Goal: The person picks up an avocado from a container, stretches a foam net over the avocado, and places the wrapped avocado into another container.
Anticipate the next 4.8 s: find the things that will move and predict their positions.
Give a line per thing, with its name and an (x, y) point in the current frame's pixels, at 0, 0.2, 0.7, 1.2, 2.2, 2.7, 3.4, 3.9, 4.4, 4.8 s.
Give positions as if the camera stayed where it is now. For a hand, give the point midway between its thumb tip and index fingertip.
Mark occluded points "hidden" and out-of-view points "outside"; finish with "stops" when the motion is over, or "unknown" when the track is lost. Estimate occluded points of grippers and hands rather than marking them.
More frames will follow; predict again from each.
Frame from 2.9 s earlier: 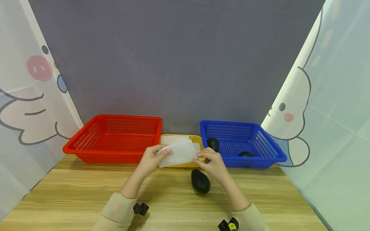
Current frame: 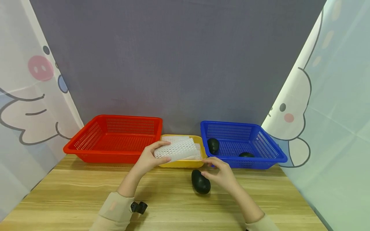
dark green avocado: (201, 182) (201, 182) (201, 182) (200, 182) (201, 181) (202, 177) (209, 162) (211, 153) (213, 148) (214, 146)
right hand: (201, 172) (201, 175) (201, 178) (199, 181) (199, 183) (200, 179) (209, 165) (212, 155) (215, 149) (218, 147)

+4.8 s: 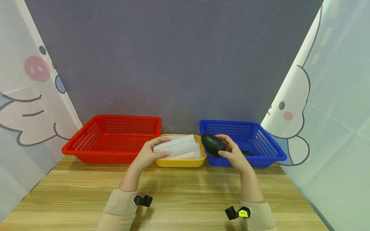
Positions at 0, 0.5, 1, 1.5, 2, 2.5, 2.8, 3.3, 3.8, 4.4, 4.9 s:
white foam net sleeve: (175, 147) (175, 148) (176, 149) (177, 149) (178, 150) (180, 151) stops
dark green avocado: (213, 145) (212, 147) (209, 148) (208, 148) (206, 148) (202, 150) (200, 150) (198, 150) (196, 151) (193, 152) (191, 151)
left hand: (169, 149) (168, 150) (169, 151) (170, 151) (171, 152) (173, 152) (173, 152) stops
right hand: (217, 146) (216, 147) (215, 146) (213, 147) (210, 148) (207, 149) (206, 150) (204, 151) (202, 152) stops

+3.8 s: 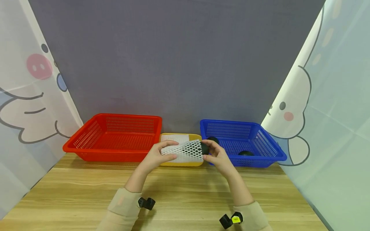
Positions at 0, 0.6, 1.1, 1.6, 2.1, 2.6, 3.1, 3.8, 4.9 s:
dark green avocado: (196, 150) (193, 151) (191, 151) (189, 150) (189, 151) (188, 152) (186, 151) stops
right hand: (202, 151) (200, 152) (200, 151) (199, 153) (199, 154) (198, 156) (198, 154) (196, 156) (196, 151)

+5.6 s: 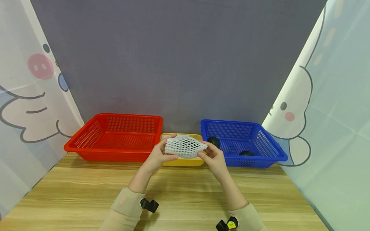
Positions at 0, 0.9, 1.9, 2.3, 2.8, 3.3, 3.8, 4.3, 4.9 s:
white foam net sleeve: (185, 147) (184, 147) (180, 144) (179, 144) (179, 145) (178, 145) (171, 140) (163, 137) (157, 135)
dark green avocado: (187, 147) (187, 147) (182, 146) (181, 146) (180, 146) (179, 145) (171, 140) (164, 137) (157, 135)
left hand: (176, 147) (177, 149) (178, 148) (176, 146) (176, 145) (175, 145) (165, 139) (158, 135) (151, 134)
right hand: (198, 150) (197, 150) (190, 154) (188, 156) (188, 155) (188, 156) (201, 149) (205, 149) (208, 151)

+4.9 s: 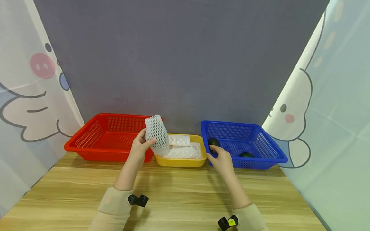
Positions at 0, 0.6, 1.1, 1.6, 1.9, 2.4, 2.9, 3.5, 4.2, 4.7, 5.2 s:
white foam net sleeve: (157, 135) (154, 133) (151, 129) (145, 129) (144, 131) (144, 136) stops
dark green avocado: (157, 135) (154, 133) (150, 130) (145, 130) (144, 132) (144, 137) stops
left hand: (152, 134) (148, 131) (144, 126) (138, 126) (138, 128) (140, 136) (140, 140) (139, 142) (141, 145) stops

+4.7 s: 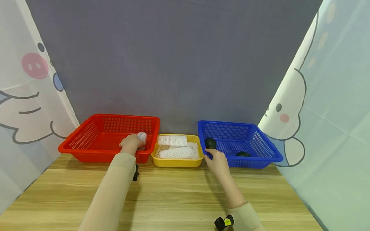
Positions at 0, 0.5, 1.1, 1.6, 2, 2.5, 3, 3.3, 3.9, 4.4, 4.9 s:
white foam net sleeve: (142, 138) (141, 137) (137, 136) (116, 141) stops
dark green avocado: (142, 141) (141, 140) (132, 141) (123, 142) (116, 142) stops
left hand: (137, 145) (136, 146) (135, 142) (141, 138) (148, 141) (149, 150) (149, 153) stops
right hand: (204, 155) (204, 155) (205, 155) (212, 153) (219, 150) (222, 148) (221, 142) (220, 141) (216, 139) (213, 141) (211, 142)

